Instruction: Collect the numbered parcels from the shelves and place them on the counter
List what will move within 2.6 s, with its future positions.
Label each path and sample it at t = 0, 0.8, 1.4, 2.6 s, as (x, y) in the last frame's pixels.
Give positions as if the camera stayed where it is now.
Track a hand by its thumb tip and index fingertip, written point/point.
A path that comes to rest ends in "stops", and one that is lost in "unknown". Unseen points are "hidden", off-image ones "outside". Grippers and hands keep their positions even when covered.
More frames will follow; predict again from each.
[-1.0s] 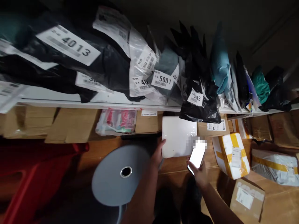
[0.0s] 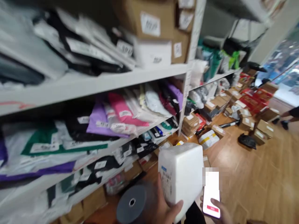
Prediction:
smartphone: (212, 193) outside outside outside
white foam box with blue-marked label: (180, 177) outside outside outside
left hand: (184, 196)/(163, 170) outside outside outside
right hand: (210, 198)/(205, 196) outside outside outside

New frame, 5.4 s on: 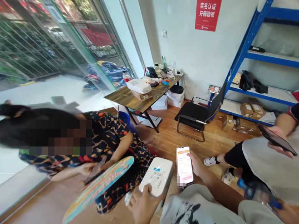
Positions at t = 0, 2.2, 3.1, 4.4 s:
smartphone: (184, 166) hidden (149, 79) (149, 79)
white foam box with blue-marked label: (156, 179) (123, 97) stops
white foam box with red-marked label: (139, 86) (139, 86) (133, 88) (132, 87)
left hand: (157, 192)/(150, 191) (130, 96)/(125, 100) stops

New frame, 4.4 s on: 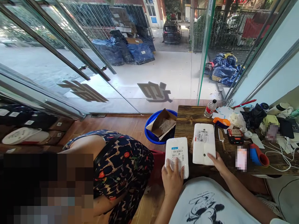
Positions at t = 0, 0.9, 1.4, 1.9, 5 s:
white foam box with blue-marked label: (177, 157) (176, 154) (177, 134) (184, 113) (185, 115)
white foam box with red-marked label: (204, 144) (206, 143) (218, 133) (219, 132) (186, 149)
small brown cardboard box: hidden (203, 137) (203, 137) (203, 137) (209, 137)
left hand: (180, 166)/(175, 159) (185, 159)/(171, 150) (183, 146)/(173, 134) (193, 119)/(183, 113) (187, 161)/(177, 151)
right hand: (207, 153)/(209, 152) (210, 155)/(207, 151) (216, 147)/(218, 142) (217, 146)/(219, 138) (204, 153)/(212, 140)

